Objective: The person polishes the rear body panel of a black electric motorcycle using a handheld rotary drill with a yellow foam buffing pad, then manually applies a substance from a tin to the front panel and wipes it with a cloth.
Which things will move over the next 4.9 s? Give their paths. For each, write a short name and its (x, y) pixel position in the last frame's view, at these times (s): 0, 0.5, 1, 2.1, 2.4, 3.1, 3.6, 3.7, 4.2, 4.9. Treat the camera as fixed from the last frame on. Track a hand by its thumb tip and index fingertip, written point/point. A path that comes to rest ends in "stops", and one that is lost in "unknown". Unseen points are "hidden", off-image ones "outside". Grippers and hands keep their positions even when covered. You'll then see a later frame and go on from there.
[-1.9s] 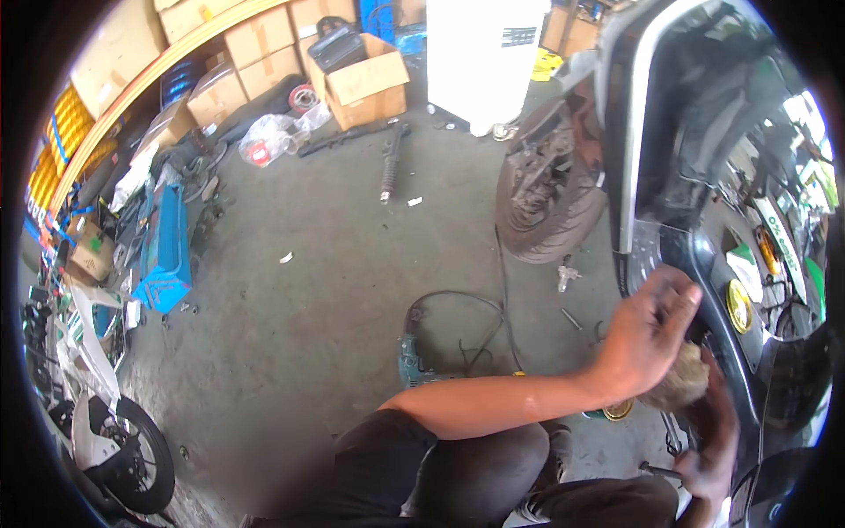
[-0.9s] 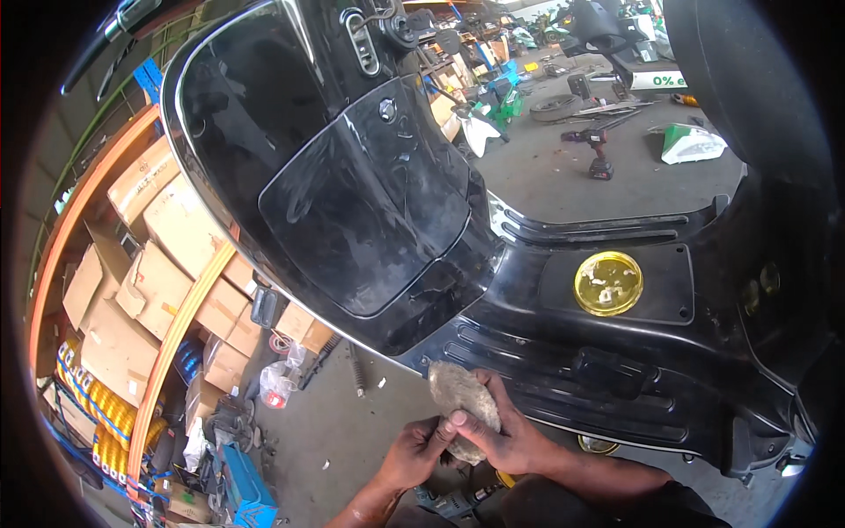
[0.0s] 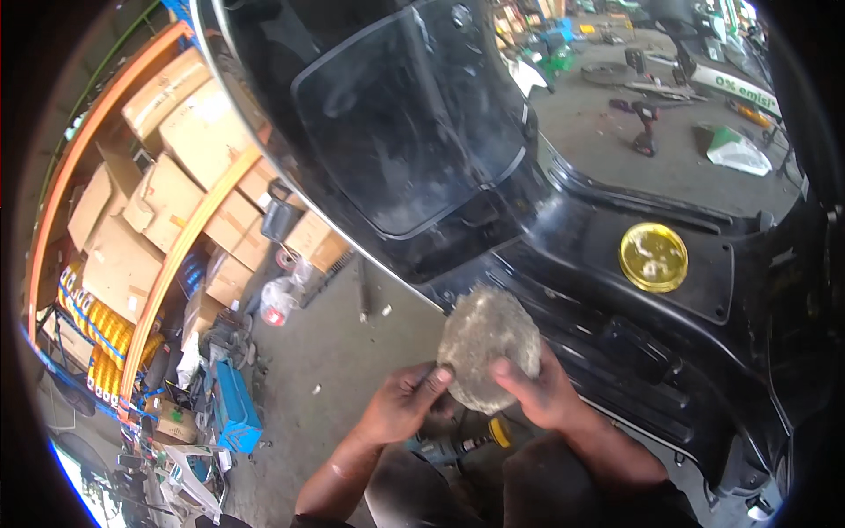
round beige polishing pad: (488, 348) (475, 362) (541, 329) (613, 407) (610, 405) (615, 431) (612, 404) (617, 401) (623, 434) (609, 440)
left hand: (449, 368)/(455, 393) (455, 392)/(437, 410) unknown
right hand: (493, 361)/(484, 318) (476, 363)/(466, 323) (517, 365)/(542, 298) (609, 416)/(611, 405) (609, 412)/(607, 403) (620, 416)/(612, 415) (609, 407)/(611, 395) (611, 406)/(613, 393) (627, 416)/(617, 416) (621, 418)/(607, 416)

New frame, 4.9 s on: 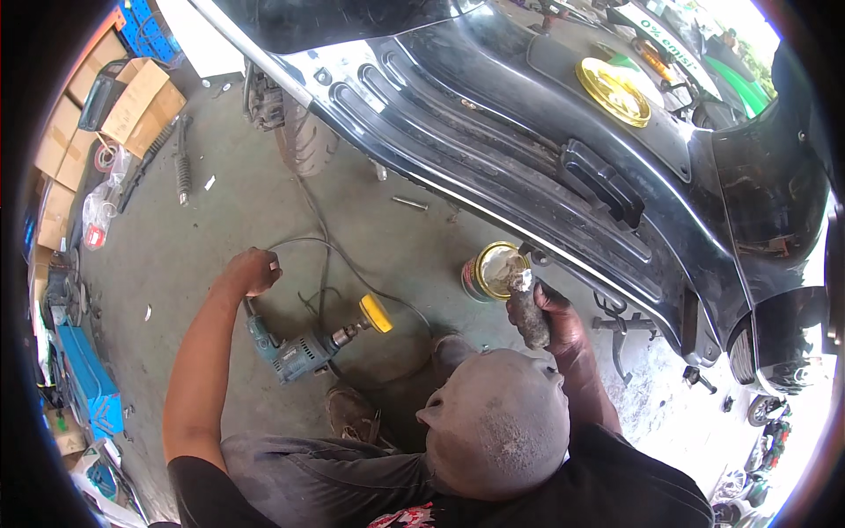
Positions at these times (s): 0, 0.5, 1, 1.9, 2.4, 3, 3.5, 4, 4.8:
round beige polishing pad: (527, 312) (541, 163) hidden hidden hidden hidden hidden hidden hidden
left hand: (277, 273)/(272, 271) (232, 183)/(233, 177) unknown
right hand: (541, 284)/(514, 284) (543, 188)/(553, 122) unknown

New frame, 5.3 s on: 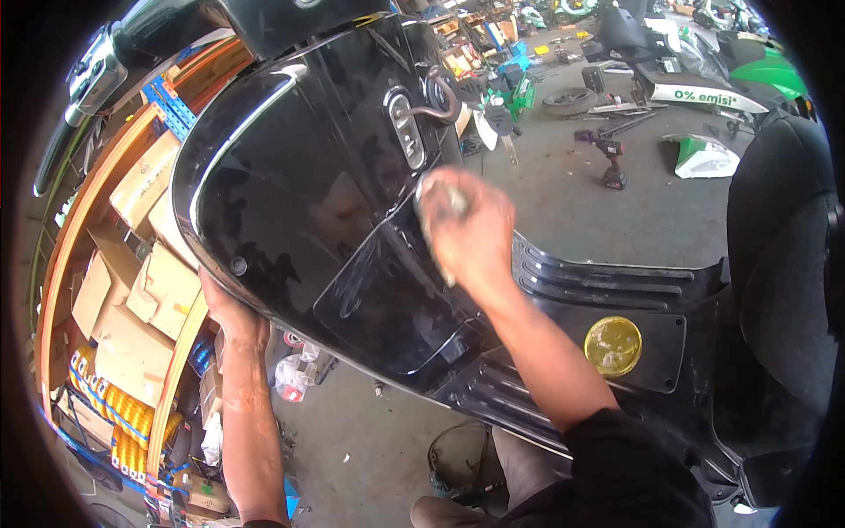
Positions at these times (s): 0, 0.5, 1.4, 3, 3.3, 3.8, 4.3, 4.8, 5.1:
round beige polishing pad: (449, 207) (457, 188) (463, 202) (457, 189) (465, 184) (458, 193) (452, 220) (474, 200) (456, 240)
left hand: (208, 254)/(225, 241) (209, 252)/(238, 241) (214, 275)/(224, 254) (223, 272)/(209, 263) (205, 266)/(212, 250) (201, 266)/(217, 251) (206, 265)/(225, 250) (210, 265)/(226, 247) (204, 269)/(209, 251)
right hand: (424, 201)/(429, 190) (440, 190)/(440, 177) (464, 201)/(469, 178) (446, 183)/(443, 171) (452, 178)/(453, 166) (440, 184)/(440, 172) (448, 181)/(445, 172) (461, 193)/(462, 181) (449, 218)/(450, 205)

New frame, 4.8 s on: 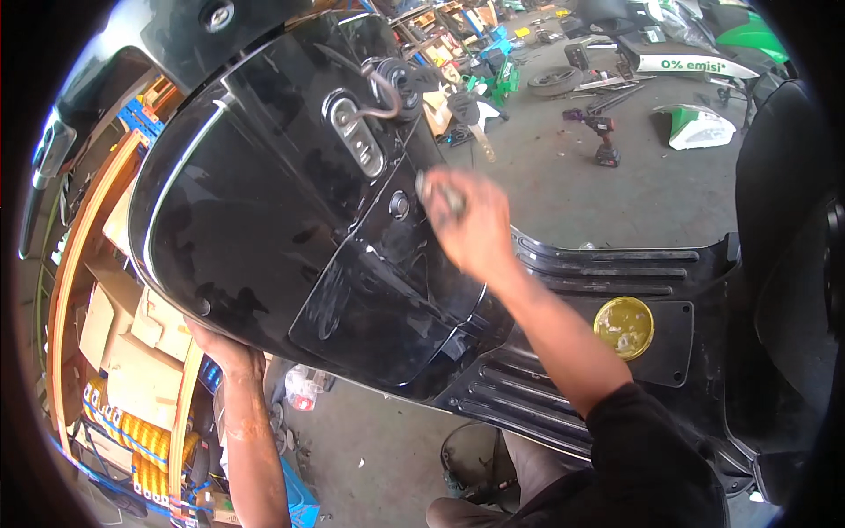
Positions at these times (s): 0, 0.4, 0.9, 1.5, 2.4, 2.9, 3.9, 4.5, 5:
round beige polishing pad: (446, 199) (429, 246) (427, 241) (432, 214) (438, 219) (439, 182) (444, 252) (444, 247) (443, 236)
left hand: (188, 299)/(202, 278) (183, 304)/(188, 284) (174, 307)/(189, 282) (179, 302)/(194, 287) (182, 300)/(202, 282) (184, 296)/(203, 279) (177, 305)/(184, 282) (168, 306)/(177, 278) (178, 302)/(187, 277)
right hand: (431, 194)/(431, 181) (419, 223)/(418, 209) (413, 225)/(415, 215) (418, 197)/(422, 186) (419, 199)/(423, 186) (425, 180)/(424, 169) (427, 225)/(428, 211) (432, 220)/(435, 210) (427, 230)/(431, 218)

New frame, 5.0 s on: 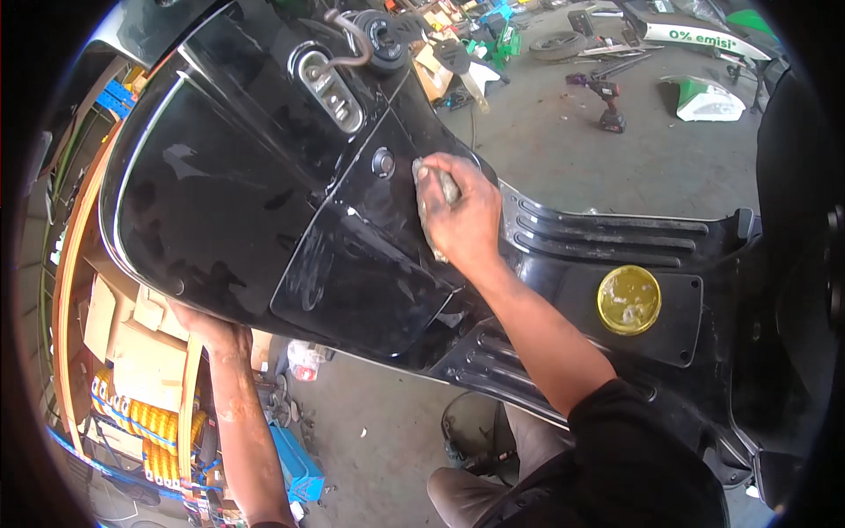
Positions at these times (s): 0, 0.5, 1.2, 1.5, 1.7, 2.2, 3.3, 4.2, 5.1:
round beige polishing pad: (440, 194) (411, 206) (433, 222) (404, 246) (411, 163) (394, 221) (382, 225) (410, 210) (400, 219)
left hand: (169, 280)/(178, 254) (167, 274)/(186, 245) (171, 281)/(192, 255) (168, 283)/(192, 259) (168, 283)/(194, 258) (166, 285)/(187, 256) (180, 277)/(198, 253) (184, 273)/(203, 244) (184, 275)/(204, 246)
right hand: (423, 188)/(427, 175) (395, 195)/(393, 181) (418, 210)/(417, 198) (393, 242)/(389, 232) (394, 163)/(394, 146) (377, 215)/(376, 195) (366, 211)/(363, 202) (396, 203)/(389, 192) (380, 217)/(376, 206)

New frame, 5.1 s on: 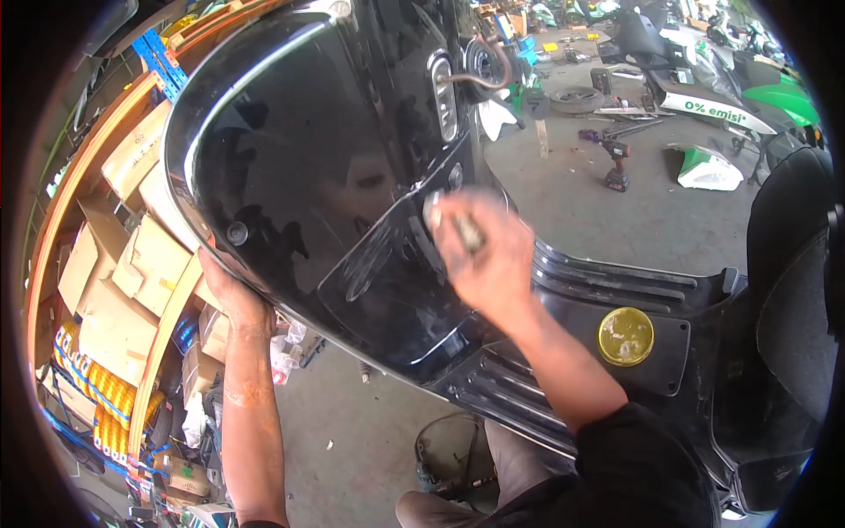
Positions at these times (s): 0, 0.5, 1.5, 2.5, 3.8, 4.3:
round beige polishing pad: (461, 231) (478, 178) (482, 164) (469, 283) (476, 283) (479, 247)
left hand: (206, 237)/(234, 213) (206, 236)/(228, 213) (189, 245)/(216, 224) (186, 245)/(214, 217) (189, 238)/(199, 216) (188, 234)/(204, 208)
right hand: (440, 225)/(443, 214) (462, 170)/(469, 158) (478, 140)/(484, 133) (454, 282)/(467, 262) (472, 291)/(482, 271) (477, 232)/(480, 219)

